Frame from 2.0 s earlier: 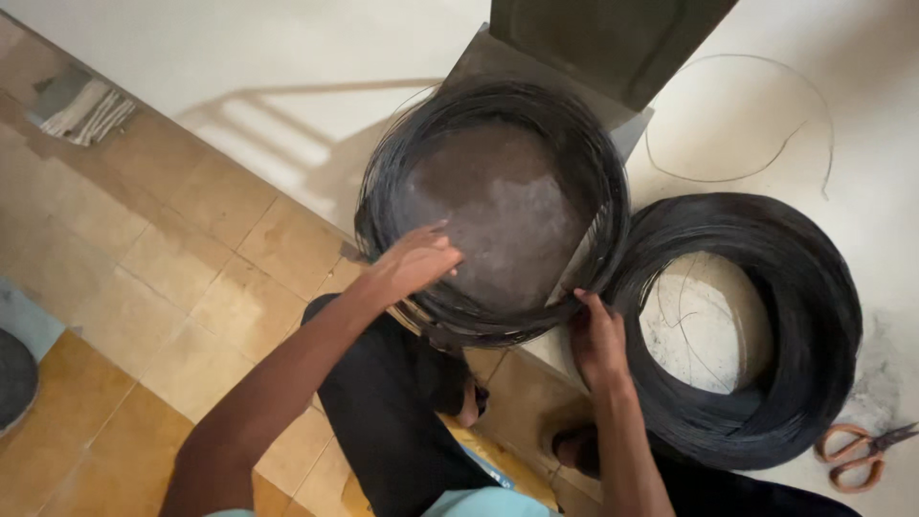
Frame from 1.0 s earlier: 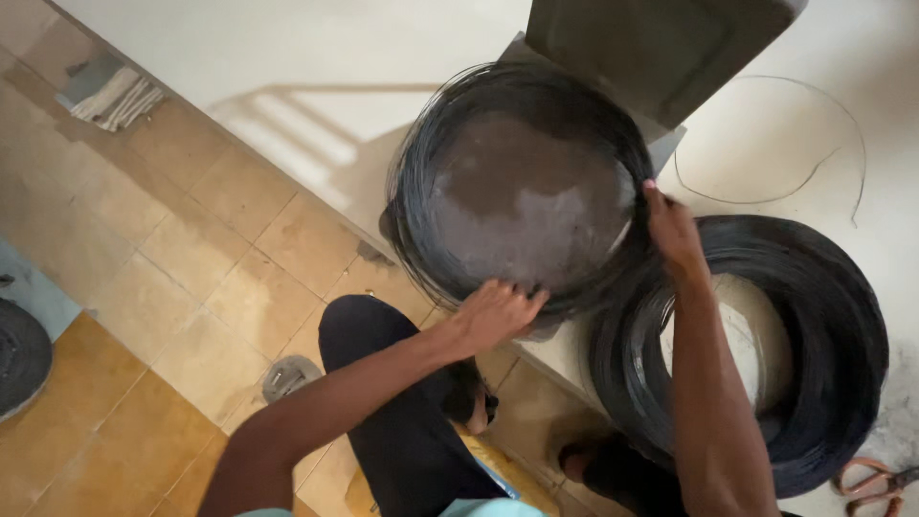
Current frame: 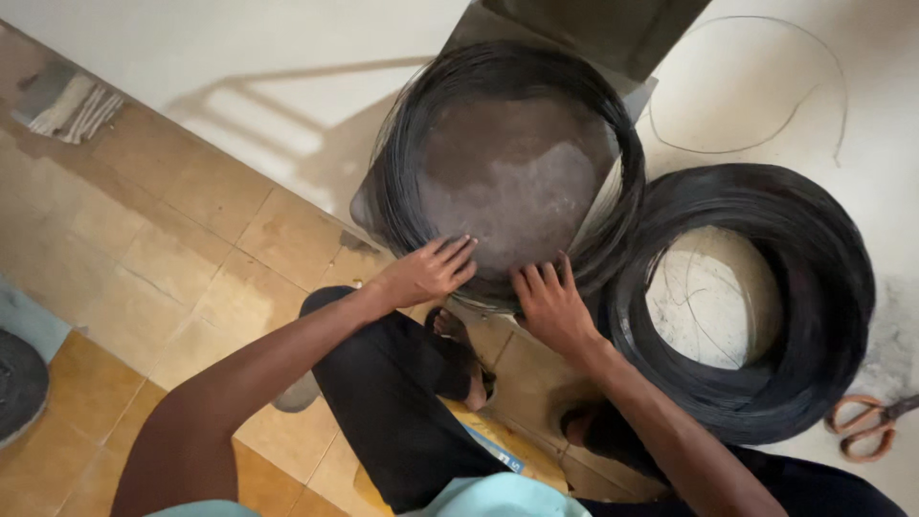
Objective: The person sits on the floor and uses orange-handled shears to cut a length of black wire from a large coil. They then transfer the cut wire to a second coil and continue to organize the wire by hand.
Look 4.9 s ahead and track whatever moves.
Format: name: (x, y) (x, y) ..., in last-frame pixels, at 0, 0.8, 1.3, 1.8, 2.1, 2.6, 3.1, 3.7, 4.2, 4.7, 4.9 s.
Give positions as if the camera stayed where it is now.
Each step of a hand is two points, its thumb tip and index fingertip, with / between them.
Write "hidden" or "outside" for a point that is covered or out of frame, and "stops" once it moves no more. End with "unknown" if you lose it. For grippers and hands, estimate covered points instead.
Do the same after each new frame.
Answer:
thin loose coil of black wire: (507, 175) (500, 190) (503, 190) (506, 192) (504, 192) (501, 196) (502, 196) (497, 195) (501, 193) stops
left hand: (465, 284)/(474, 265) (518, 297)/(515, 298) (549, 244)/(557, 237) (460, 234)/(453, 241) (458, 233)/(453, 231) (447, 188)/(455, 192) (435, 205)/(445, 210) (433, 207)/(423, 186) (422, 197)/(416, 158) (419, 218)/(402, 201) (425, 215)/(411, 196)
right hand: (519, 321)/(515, 273) (571, 308)/(546, 267) (537, 316)/(538, 283) (536, 319)/(540, 283) (534, 321)/(537, 281) (492, 299)/(499, 260) (518, 284)/(523, 279) (499, 313)/(522, 266) (514, 317)/(533, 275) (527, 316)/(549, 282) (534, 330)/(546, 279)

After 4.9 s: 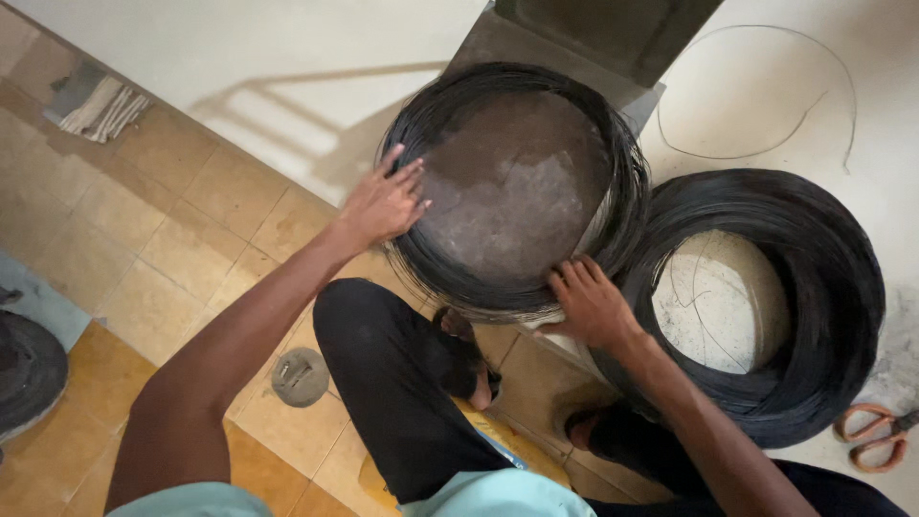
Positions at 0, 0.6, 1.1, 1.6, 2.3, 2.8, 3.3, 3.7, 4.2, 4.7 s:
thin loose coil of black wire: (514, 190) (513, 186) (483, 204) (308, 382) (308, 382) (308, 382) (308, 382) (308, 382) (513, 188) (514, 188)
single strand of black wire: (757, 93) (757, 93) (757, 93) (757, 93) (472, 205) (588, 293) (712, 323) (741, 246) (613, 295) (599, 328)
left hand: (433, 208)/(420, 190) (455, 330)/(475, 263) (430, 316)/(438, 296) (527, 343)/(538, 323) (481, 265)/(480, 270) (539, 349)/(539, 340) (556, 348)/(574, 351) (558, 337)/(546, 268) (502, 288)/(508, 272) (507, 287)/(509, 281)
right hand: (538, 323)/(551, 274) (547, 310)/(558, 276) (552, 313)/(556, 264) (594, 214)/(595, 202) (538, 285)/(540, 271) (573, 309)/(565, 304) (711, 333)/(695, 324) (738, 315)/(731, 296) (591, 325)/(593, 315) (590, 422)/(585, 419)

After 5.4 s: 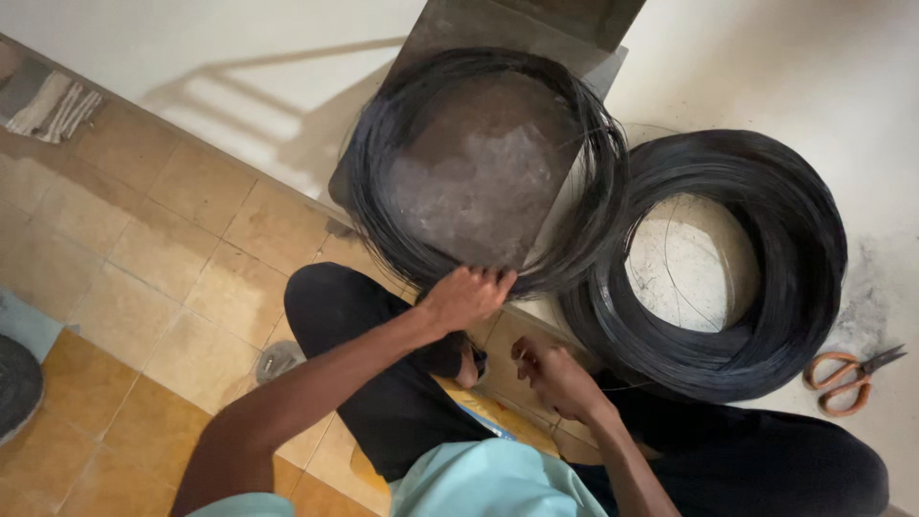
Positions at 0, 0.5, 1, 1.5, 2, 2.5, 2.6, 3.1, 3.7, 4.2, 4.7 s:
thin loose coil of black wire: (487, 172) (492, 141) (483, 164) (479, 164) (488, 164) (488, 169) (487, 168) (486, 171) (484, 172) (486, 169) (485, 156)
single strand of black wire: (553, 337) (544, 288) (512, 291) (507, 286) (518, 295) (513, 304) (512, 304) (517, 297) (505, 291) (521, 290) (530, 261)
left hand: (494, 300)/(508, 274) (499, 256)/(507, 214) (498, 298)/(500, 246) (502, 243)/(507, 237) (495, 281)/(503, 277) (503, 312)/(501, 302) (503, 314)/(502, 300) (500, 322)/(494, 312) (500, 298)/(503, 278) (511, 283)/(514, 279) (500, 249)/(509, 249)
right hand: (526, 367)/(514, 357) (496, 338)/(492, 333) (509, 285)/(506, 295) (509, 283)/(501, 282) (531, 318)/(522, 314) (521, 316)/(521, 316) (514, 320)/(521, 322) (543, 310)/(554, 315) (512, 274)/(511, 272) (531, 312)/(534, 299) (557, 262)/(539, 273)

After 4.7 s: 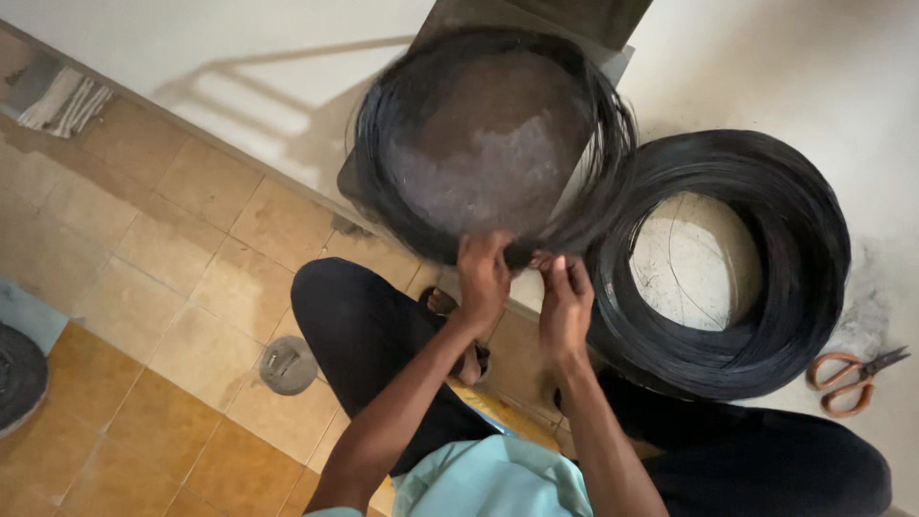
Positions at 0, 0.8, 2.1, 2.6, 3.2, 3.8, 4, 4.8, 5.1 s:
thin loose coil of black wire: (492, 149) (512, 123) (510, 128) (516, 131) (514, 134) stops
single strand of black wire: (534, 256) (560, 238) (558, 238) (575, 225) (591, 222) (537, 263) (553, 258) (556, 260) (562, 242)
left hand: (505, 244)/(514, 244) (557, 213)/(570, 214) (536, 212)/(539, 215) (546, 265)/(551, 267) (559, 269)/(572, 255) (527, 266)/(533, 253) (524, 278)/(530, 267) (543, 252)/(551, 243) (533, 258)/(548, 247)
right hand: (561, 256)/(544, 268) (579, 253)/(579, 271) (593, 257)/(595, 264) (598, 195)/(591, 206) (623, 224)/(603, 204) (543, 270)/(529, 279) (568, 250)/(556, 265) (560, 277)/(555, 278) (576, 235)/(575, 247)

